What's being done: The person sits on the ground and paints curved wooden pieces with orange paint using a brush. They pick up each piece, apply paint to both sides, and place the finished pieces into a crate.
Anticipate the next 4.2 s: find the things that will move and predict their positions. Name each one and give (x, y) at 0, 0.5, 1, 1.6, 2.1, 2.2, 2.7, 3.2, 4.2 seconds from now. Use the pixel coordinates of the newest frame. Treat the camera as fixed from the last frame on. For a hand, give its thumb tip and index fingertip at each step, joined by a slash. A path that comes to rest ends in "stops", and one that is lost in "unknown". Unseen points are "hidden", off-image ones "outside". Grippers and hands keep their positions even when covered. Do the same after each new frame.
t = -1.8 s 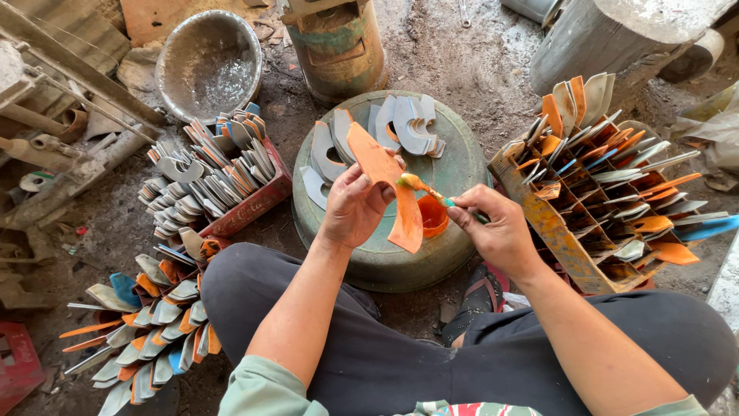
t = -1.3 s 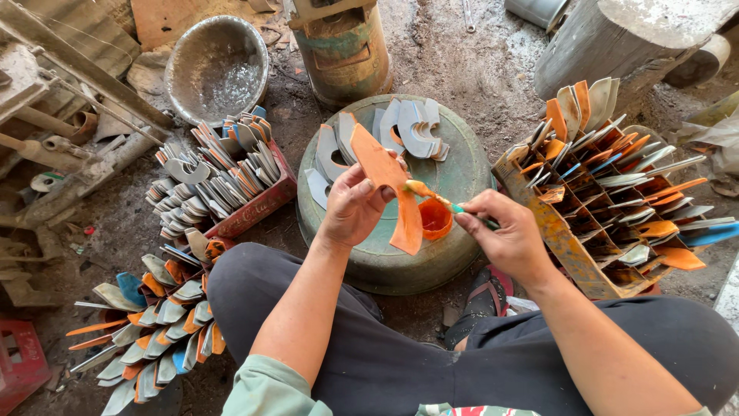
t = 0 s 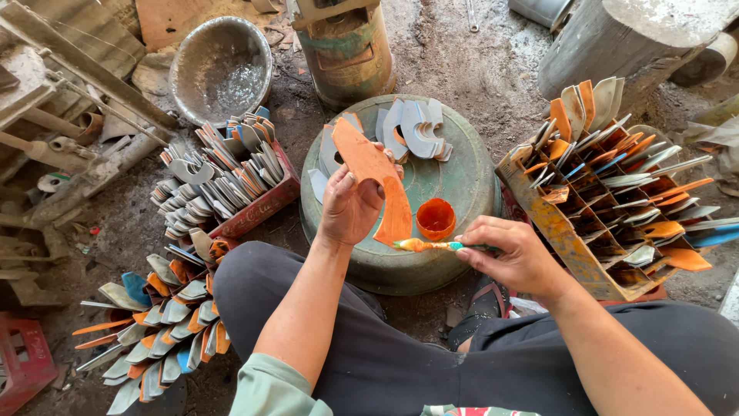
orange curved piece: (380, 176) (379, 174) (395, 190) (387, 183) (391, 174) (397, 172) (398, 166) (414, 184) (424, 212)
paint-covered toothbrush: (441, 245) (442, 240) (484, 169) (443, 221) (460, 215) (467, 212) (482, 206) (493, 194) (466, 180)
left hand: (351, 175)/(376, 148) (351, 177)/(375, 146) (372, 190)/(395, 164) (365, 184)/(381, 156) (368, 166)/(395, 149) (369, 162)/(399, 148) (369, 152)/(402, 143) (390, 165)/(418, 155) (399, 188)/(427, 193)
right hand: (462, 257)/(460, 246) (461, 252)/(461, 242) (502, 189)/(501, 178) (461, 226)/(461, 226) (481, 221)/(476, 218) (488, 219)/(482, 222) (501, 220)/(489, 219) (517, 202)/(500, 194) (480, 198)/(480, 193)

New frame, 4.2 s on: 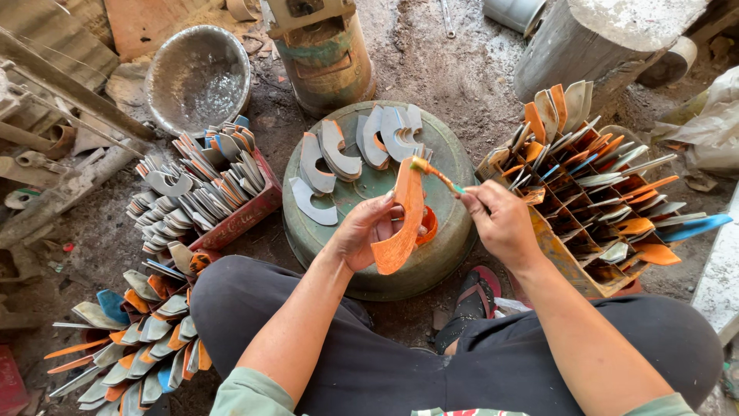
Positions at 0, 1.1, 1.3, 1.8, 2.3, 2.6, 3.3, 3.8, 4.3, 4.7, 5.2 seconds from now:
orange curved piece: (409, 216) (408, 217) (409, 217) (411, 210) (416, 211) (419, 202) (421, 203) (425, 207) (433, 217) (420, 201) (403, 181)
paint-covered toothbrush: (449, 184) (431, 210) (435, 212) (449, 207) (483, 185) (454, 212) (475, 197) (487, 183) (510, 161) (460, 213) (436, 223)
left hand: (384, 193)/(411, 198) (384, 193)/(407, 180) (385, 194)/(410, 182) (386, 191)/(411, 174) (393, 190)/(423, 173) (394, 188)/(419, 170) (398, 183)/(420, 168) (403, 188)/(424, 170) (410, 199)/(438, 177) (396, 187)/(414, 164) (374, 174)/(386, 150)
right hand: (463, 201)/(463, 196) (454, 221)/(452, 215) (459, 219)/(456, 215) (474, 217)/(473, 210) (500, 204)/(498, 198) (480, 221)/(479, 213) (501, 205)/(503, 199) (511, 197)/(511, 189) (527, 181)/(526, 175) (487, 222)/(487, 214) (457, 235)/(460, 229)

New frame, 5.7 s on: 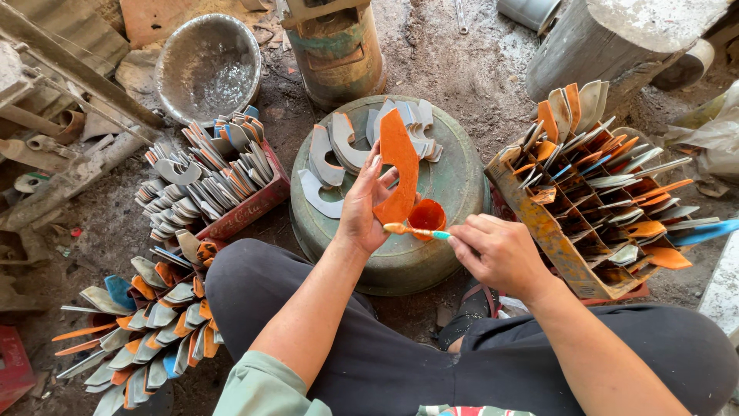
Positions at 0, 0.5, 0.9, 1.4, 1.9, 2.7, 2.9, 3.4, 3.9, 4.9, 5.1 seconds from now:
orange curved piece: (404, 168) (403, 169) (409, 174) (425, 183) (445, 207) (552, 215) (615, 234) (680, 273) (642, 273) (649, 278) (647, 271)
paint-covered toothbrush: (428, 232) (442, 222) (439, 228) (488, 173) (496, 182) outside outside outside outside outside outside
left hand: (373, 159)/(384, 137) (372, 161)/(383, 137) (379, 166)/(392, 142) (399, 172)/(414, 146) (427, 190)/(449, 164) (541, 239)/(554, 174) (617, 257)/(662, 208) (675, 281)/(732, 268) (650, 274)/(676, 271) (639, 314)/(652, 292) (628, 313)/(619, 292)
right hand: (457, 241)/(459, 233) (464, 234)/(463, 226) (474, 226)/(473, 217) (507, 192)/(506, 187) (530, 189)/(527, 181) outside outside outside outside outside outside

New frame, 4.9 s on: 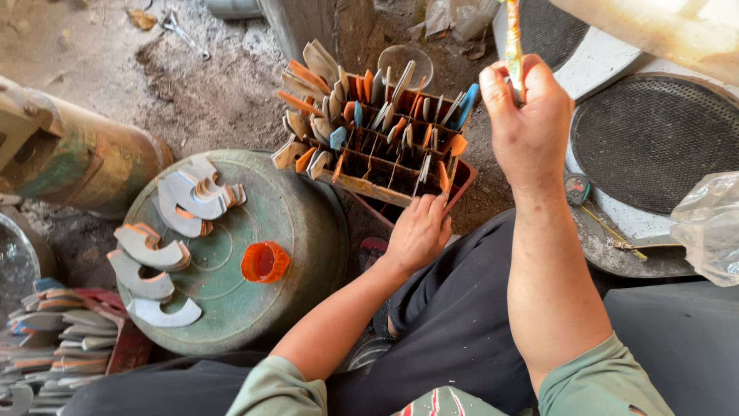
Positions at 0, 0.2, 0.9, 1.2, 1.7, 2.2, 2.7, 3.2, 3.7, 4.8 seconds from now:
paint-covered toothbrush: (514, 49) (512, 52) (517, 48) (392, 90) (229, 145) (260, 246) (244, 198) (246, 187) (240, 183) (283, 243)
gray curved piece: hidden hidden hidden hidden hidden hidden hidden hidden (171, 186) (210, 334)
left hand: (446, 219)/(443, 194) (443, 221)/(430, 207) (310, 270)/(294, 267) (164, 262)/(146, 267) (156, 311)/(136, 331) (154, 316)/(129, 324) (162, 223)/(164, 236) (201, 194)/(193, 199) (192, 199)/(180, 208) (192, 267)/(168, 263)
right hand: (488, 70)/(493, 82) (484, 72)/(489, 84) (483, 64)/(487, 77) (367, 85)/(376, 96) (221, 196)/(243, 183) (248, 253)/(259, 243) (234, 209)/(252, 204) (236, 193)/(251, 187) (231, 190)/(245, 182) (254, 209)/(256, 194)

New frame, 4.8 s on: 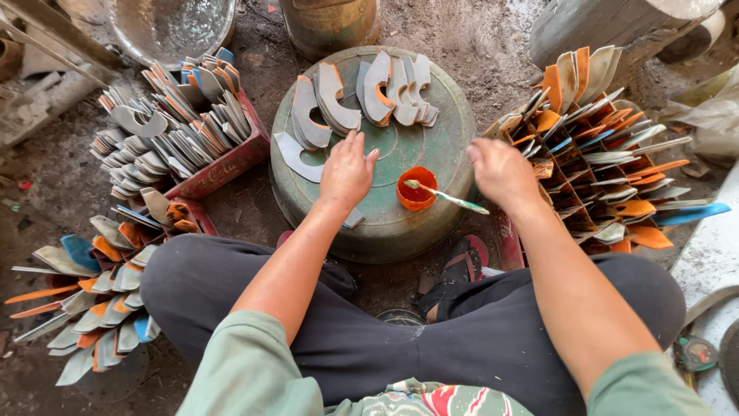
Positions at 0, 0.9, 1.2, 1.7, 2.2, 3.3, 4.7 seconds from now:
paint-covered toothbrush: (447, 196) (447, 196) (441, 201) (486, 157) (478, 142) (463, 137) (439, 150)
orange paint cup: (416, 188) (416, 188) (422, 192) (425, 187) (430, 183) (421, 174) (408, 182)
gray curved piece: (352, 216) (353, 192) stops
left hand: (378, 153)/(362, 133) (373, 140)/(368, 130) (423, 210)/(398, 149) (428, 213)/(413, 152) (435, 199)/(415, 156) (424, 186)/(406, 162) (381, 168)/(366, 152)
right hand: (468, 153)/(473, 141) (461, 191)/(459, 164) (442, 218)/(450, 191) (477, 182)/(485, 173) (465, 165)/(472, 165) (464, 159)/(475, 160) (431, 166)/(440, 165)

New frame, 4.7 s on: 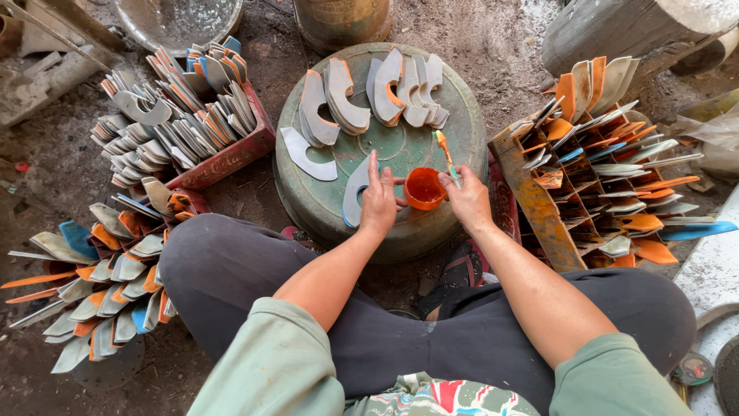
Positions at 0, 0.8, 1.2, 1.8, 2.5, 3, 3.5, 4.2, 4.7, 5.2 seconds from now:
paint-covered toothbrush: (448, 159) (453, 159) (454, 159) (445, 157) (370, 202) (381, 172) (355, 183) (400, 151) (431, 139) (385, 175)
gray curved piece: (352, 193) (363, 176) (364, 185) (342, 200) (365, 174) (355, 185) (352, 184) (367, 154) (390, 145) (353, 175)
blue curved piece: hidden (372, 175) (370, 188) (350, 195) (351, 178) (350, 183) (347, 209) (368, 237) stops
gray curved piece: hidden hidden hidden hidden (348, 180) (348, 189) (282, 167) (344, 168) (331, 159) (359, 231)
left hand: (390, 174)/(375, 156) (367, 192)/(348, 179) (368, 184)/(348, 176) (350, 195)/(328, 188) (344, 178)/(360, 172) (344, 178)/(347, 170) (303, 175)/(256, 171) (324, 164)/(343, 139) (322, 155)/(333, 130) (311, 157)/(380, 146)
right hand: (440, 175)/(448, 173) (448, 173)/(454, 176) (450, 173)/(463, 176) (441, 170)/(455, 169) (363, 233)/(379, 191) (369, 210)/(375, 181) (353, 215)/(365, 187) (385, 195)/(384, 186) (414, 190)/(407, 178) (384, 205)/(385, 202)

